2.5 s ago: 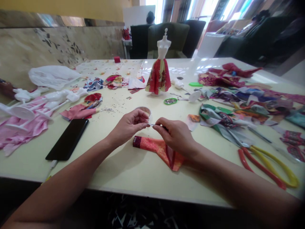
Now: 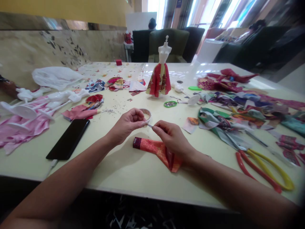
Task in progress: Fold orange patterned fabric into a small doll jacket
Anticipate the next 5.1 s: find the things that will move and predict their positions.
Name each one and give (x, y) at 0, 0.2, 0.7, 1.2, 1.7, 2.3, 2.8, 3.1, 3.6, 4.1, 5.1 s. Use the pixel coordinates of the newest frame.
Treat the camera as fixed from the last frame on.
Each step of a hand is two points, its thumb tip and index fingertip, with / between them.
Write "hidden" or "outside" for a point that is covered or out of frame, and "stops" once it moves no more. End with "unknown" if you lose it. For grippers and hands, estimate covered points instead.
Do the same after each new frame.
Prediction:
orange patterned fabric doll jacket: (169, 156) (169, 156) (169, 156) (169, 156) (169, 156) (166, 162) (167, 163) (166, 161) (170, 166) (171, 148) (170, 148)
small black thread snips: (151, 126) (152, 126) (156, 127) (156, 128) (143, 136) (140, 139) (139, 140) (142, 138) (139, 139) (170, 113) (174, 128)
left hand: (149, 123)/(143, 119) (149, 124)/(144, 120) (150, 125)/(145, 121) (150, 128)/(146, 122) (136, 123)/(138, 124) (135, 138)/(136, 138) (135, 139)/(135, 139) (134, 139)/(135, 139) (133, 138)/(135, 138) (129, 118)/(128, 118) (157, 142)/(156, 144)
right hand: (153, 127)/(155, 134) (154, 127)/(155, 133) (154, 128)/(155, 131) (153, 129)/(155, 132) (149, 137)/(152, 140) (149, 140)/(150, 142) (148, 141)/(149, 143) (151, 140)/(151, 142) (148, 143)/(148, 144) (168, 115)/(170, 115) (174, 135)/(174, 133)

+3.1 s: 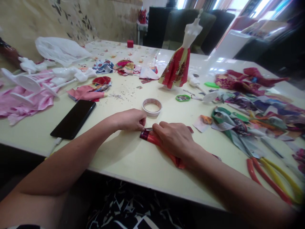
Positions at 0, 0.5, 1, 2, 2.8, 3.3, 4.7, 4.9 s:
orange patterned fabric doll jacket: (172, 156) (175, 161) (181, 144) (180, 143) (178, 142) (179, 142) (177, 136) (177, 136)
small black thread snips: (149, 129) (147, 130) (187, 106) (186, 124) (174, 122) (178, 121) stops
left hand: (142, 129)/(142, 129) (141, 128)/(142, 128) (138, 106)/(137, 106) (167, 135)/(164, 138) (175, 141)/(165, 134) (171, 137)/(164, 135) (175, 135)/(168, 128) (173, 131)/(169, 131)
right hand: (159, 133)/(159, 135) (156, 135)/(155, 136) (184, 108)/(185, 108) (185, 131)/(184, 129) (181, 131)/(176, 133) (183, 131)/(180, 132) (183, 131)/(183, 132) (184, 130)/(184, 131)

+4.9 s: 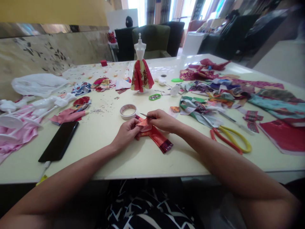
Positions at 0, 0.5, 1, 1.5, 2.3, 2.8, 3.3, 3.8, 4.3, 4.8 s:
orange patterned fabric doll jacket: (148, 129) (149, 130) (148, 130) (148, 129) (148, 130) (145, 131) (145, 130) (144, 132) (142, 136) (141, 139)
small black thread snips: (146, 116) (147, 115) (149, 112) (151, 111) (147, 114) (151, 114) (152, 122) (148, 120) (144, 124) (142, 128)
left hand: (144, 126)/(142, 127) (145, 126)/(140, 130) (144, 127)/(139, 130) (144, 126)/(140, 128) (144, 125)/(139, 129) (136, 127)/(137, 129) (132, 129)/(132, 129) (130, 136)/(132, 134) (128, 142)/(128, 141) (121, 147)/(123, 142)
right hand: (152, 123)/(153, 124) (154, 122)/(151, 124) (153, 121)/(150, 122) (152, 120)/(151, 119) (152, 122)/(148, 123) (147, 122)/(143, 118) (157, 130)/(156, 131) (143, 123)/(147, 125) (141, 126)/(139, 125) (142, 130)/(136, 126)

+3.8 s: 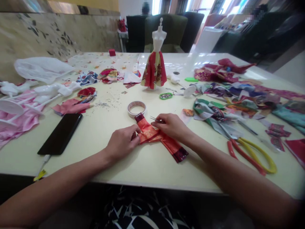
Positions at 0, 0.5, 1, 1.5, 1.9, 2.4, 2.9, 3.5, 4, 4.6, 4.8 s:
orange patterned fabric doll jacket: (152, 134) (150, 138) (148, 141) (141, 141) (134, 139) (137, 143) (135, 146) (136, 146) (137, 149) stops
small black thread snips: (158, 121) (153, 125) (150, 129) (158, 129) (154, 141) (152, 137) (139, 143) (144, 137) (143, 137) (145, 135) (145, 134)
left hand: (137, 137)/(139, 135) (134, 143)/(135, 142) (128, 149)/(130, 143) (128, 146)/(130, 141) (119, 139)/(119, 133) (123, 146)/(123, 145) (128, 153)/(129, 156) (131, 152)/(131, 153) (134, 153)/(131, 154) (136, 150)/(134, 153) (135, 150)/(134, 152)
right hand: (153, 124)/(156, 126) (149, 127)/(147, 126) (151, 131)/(143, 125) (154, 133)/(155, 135) (155, 145)/(152, 147) (152, 141)/(152, 145) (138, 147)/(141, 148) (139, 141)/(140, 144) (136, 145)/(139, 148) (141, 140)/(144, 145) (140, 140)/(144, 146)

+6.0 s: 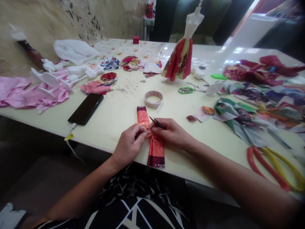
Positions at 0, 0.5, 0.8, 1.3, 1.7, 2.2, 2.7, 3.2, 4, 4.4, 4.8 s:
orange patterned fabric doll jacket: (151, 135) (151, 138) (150, 138) (151, 140) (147, 140) (145, 140) (146, 139) (146, 139) (146, 141) (147, 141) (149, 137)
small black thread snips: (156, 123) (156, 126) (156, 126) (156, 128) (157, 137) (156, 137) (156, 137) (155, 136) (162, 127) (162, 142) (160, 156)
left hand: (146, 133)/(147, 136) (148, 134)/(150, 136) (146, 135)/(152, 137) (149, 137)/(150, 138) (137, 145)/(139, 145) (133, 145)/(132, 142) (137, 144)/(135, 142) (138, 138)/(135, 144) (128, 148)/(137, 141) (136, 137)/(143, 136) (138, 130)/(144, 133)
right hand: (151, 130)/(153, 134) (150, 132)/(155, 136) (151, 133)/(155, 137) (150, 133)/(155, 136) (154, 140)/(152, 141) (153, 140)/(154, 141) (155, 140)/(153, 140) (154, 140)/(152, 139) (159, 131)/(158, 134) (167, 141)/(160, 143) (163, 155)/(162, 157)

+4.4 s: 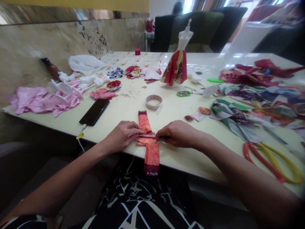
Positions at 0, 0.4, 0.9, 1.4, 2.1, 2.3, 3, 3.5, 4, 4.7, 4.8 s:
orange patterned fabric doll jacket: (148, 138) (150, 134) (148, 135) (147, 135) (157, 135) (157, 135) (151, 135) (154, 136) (156, 134) stops
small black thread snips: (162, 139) (160, 150) (165, 140) (163, 143) (177, 122) (171, 126) (158, 136) (161, 127) (162, 123) (163, 126) (163, 125)
left hand: (138, 134)/(144, 133) (140, 128)/(145, 131) (137, 125)/(140, 125) (132, 123)/(134, 121) (146, 133)/(150, 131) (145, 131)/(146, 130) (150, 144)/(150, 144) (152, 140)/(150, 140) (155, 135)/(156, 135) (156, 135)/(153, 135) (158, 136)/(155, 131)
right hand: (166, 138)/(160, 140) (163, 149)/(161, 151) (167, 142)/(158, 141) (164, 144)/(157, 147) (177, 127)/(179, 129) (170, 129)/(171, 132) (158, 139)/(159, 141) (158, 133)/(158, 135) (162, 132)/(159, 132) (166, 135)/(163, 137) (166, 134)/(163, 136)

